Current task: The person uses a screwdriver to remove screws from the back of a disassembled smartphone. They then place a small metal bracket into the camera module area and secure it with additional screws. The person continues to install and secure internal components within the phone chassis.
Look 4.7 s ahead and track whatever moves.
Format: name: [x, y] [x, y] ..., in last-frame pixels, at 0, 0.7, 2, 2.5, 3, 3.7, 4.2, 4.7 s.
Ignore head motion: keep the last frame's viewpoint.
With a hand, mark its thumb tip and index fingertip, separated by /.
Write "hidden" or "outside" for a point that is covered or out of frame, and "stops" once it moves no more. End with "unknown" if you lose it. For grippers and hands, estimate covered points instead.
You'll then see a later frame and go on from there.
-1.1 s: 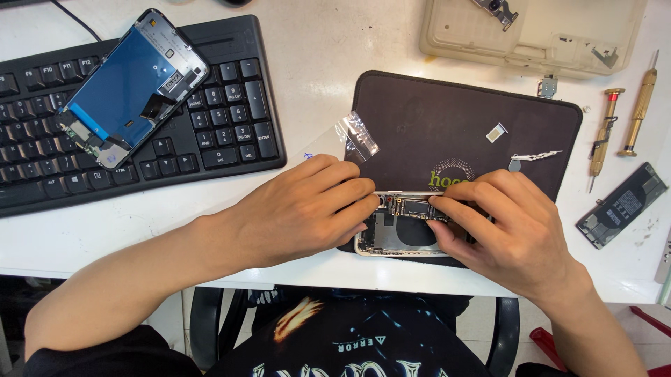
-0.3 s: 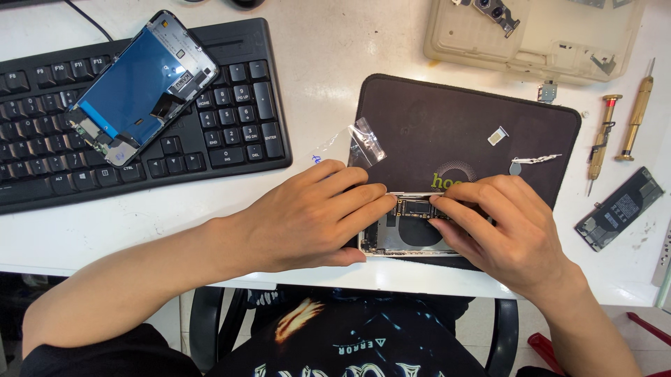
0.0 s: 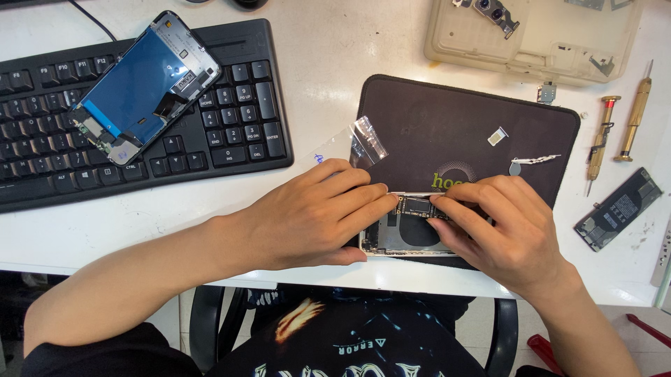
left hand: [362, 268]/[394, 202] [359, 268]/[393, 202] [363, 270]/[393, 204] [361, 270]/[393, 202] [361, 270]/[393, 203] [363, 266]/[377, 218] stops

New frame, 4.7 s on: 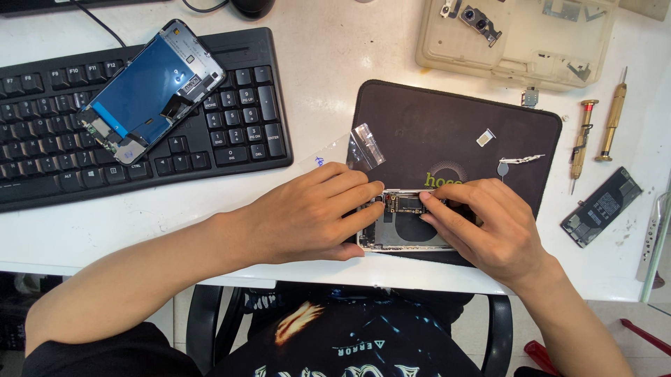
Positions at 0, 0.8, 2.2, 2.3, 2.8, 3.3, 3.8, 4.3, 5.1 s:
small black phone logic board: [409, 204] [410, 203] [408, 198] [407, 197] [418, 197] stops
left hand: [360, 259]/[373, 208] [363, 259]/[375, 207] [361, 256]/[381, 210] [365, 255]/[382, 208] [393, 234]/[375, 221] [403, 215]/[388, 207] [409, 206]/[403, 190] [401, 206]/[407, 197] [407, 209]/[404, 197]
right hand: [424, 221]/[423, 197] [423, 217]/[427, 196] [417, 216]/[416, 188] [419, 215]/[416, 187] [428, 213]/[436, 171] [427, 213]/[439, 177] [433, 215]/[440, 180] [452, 219]/[455, 204] [439, 219]/[440, 199]

